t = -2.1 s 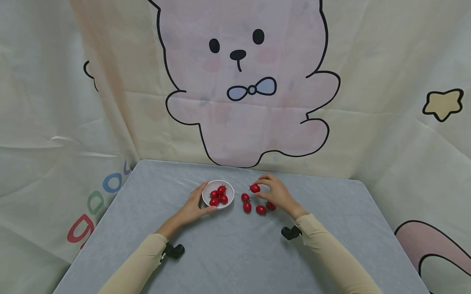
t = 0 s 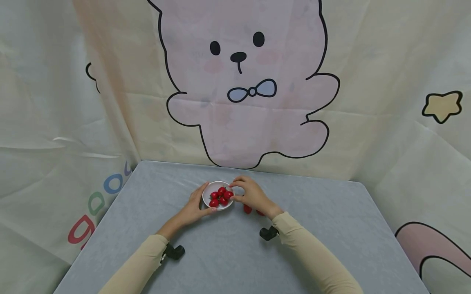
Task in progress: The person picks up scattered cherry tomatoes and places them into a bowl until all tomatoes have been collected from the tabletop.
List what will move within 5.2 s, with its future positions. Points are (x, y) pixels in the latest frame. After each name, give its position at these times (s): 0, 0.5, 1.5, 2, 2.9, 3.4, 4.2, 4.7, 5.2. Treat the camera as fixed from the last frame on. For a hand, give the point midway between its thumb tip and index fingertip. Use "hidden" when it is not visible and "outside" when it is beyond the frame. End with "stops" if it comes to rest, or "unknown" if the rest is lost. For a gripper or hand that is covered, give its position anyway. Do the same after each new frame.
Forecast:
red cherry tomato: (271, 207) (271, 207) (271, 207) (271, 207) (271, 207) (271, 207) (266, 198) (254, 195) (239, 191)
right hand: (233, 194) (237, 189) (262, 193) (272, 201) (273, 209) (273, 209) (268, 201) (256, 198) (242, 194)

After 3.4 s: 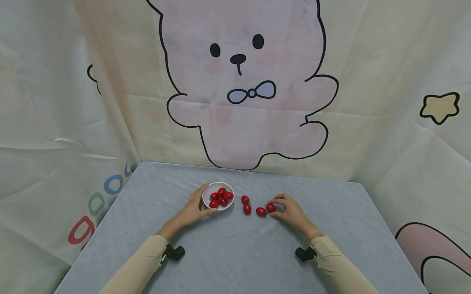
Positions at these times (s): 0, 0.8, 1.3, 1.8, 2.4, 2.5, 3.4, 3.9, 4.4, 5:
red cherry tomato: (271, 207) (265, 198) (254, 196) (239, 192) (230, 193) (229, 193) (219, 195) stops
right hand: (273, 210) (267, 201) (256, 199) (242, 194) (232, 195) (230, 195) (220, 197) (220, 197) (221, 195) (232, 191)

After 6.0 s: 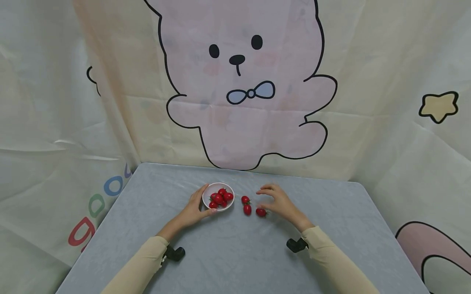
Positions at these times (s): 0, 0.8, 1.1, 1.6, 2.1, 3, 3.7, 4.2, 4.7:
red cherry tomato: (261, 212) (261, 212) (261, 212) (261, 212) (260, 212) (248, 198) (227, 197) (222, 199) (221, 200)
right hand: (260, 201) (263, 213) (262, 215) (262, 214) (262, 214) (250, 201) (227, 201) (222, 203) (222, 203)

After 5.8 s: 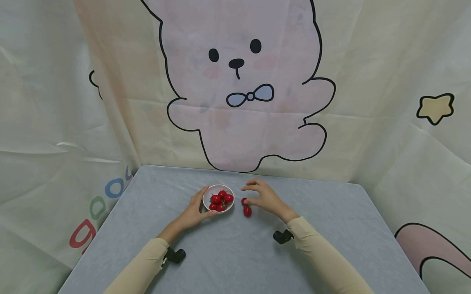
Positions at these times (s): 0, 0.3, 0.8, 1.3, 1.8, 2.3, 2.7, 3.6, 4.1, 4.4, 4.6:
red cherry tomato: (244, 201) (244, 201) (244, 201) (245, 201) (244, 200) (243, 202) (244, 195) (230, 185) (219, 185) (216, 186) (214, 191)
right hand: (246, 197) (248, 197) (247, 202) (247, 204) (247, 203) (246, 204) (246, 198) (233, 188) (221, 188) (219, 189) (218, 190)

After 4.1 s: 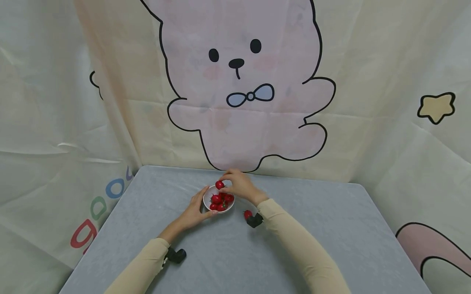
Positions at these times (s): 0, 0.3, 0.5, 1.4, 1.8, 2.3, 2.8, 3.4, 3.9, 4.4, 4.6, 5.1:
red cherry tomato: (248, 215) (248, 215) (248, 215) (248, 215) (248, 215) (248, 215) (248, 215) (248, 215) (249, 205) (239, 197) (234, 196) (230, 194)
right hand: (222, 188) (219, 189) (218, 190) (225, 185) (233, 188) (245, 203) (249, 216) (249, 219) (250, 208) (241, 200) (236, 198) (230, 197)

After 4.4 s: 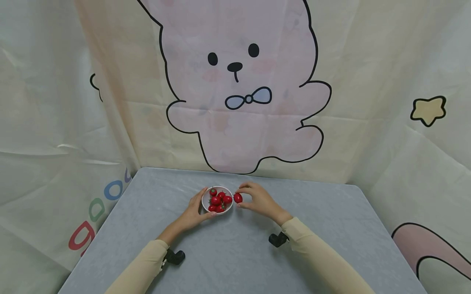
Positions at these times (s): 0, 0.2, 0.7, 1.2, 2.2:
red cherry tomato: (238, 198) (232, 197) (228, 195) (217, 193) hidden
right hand: (239, 201) (234, 199) (229, 198) (218, 197) unknown

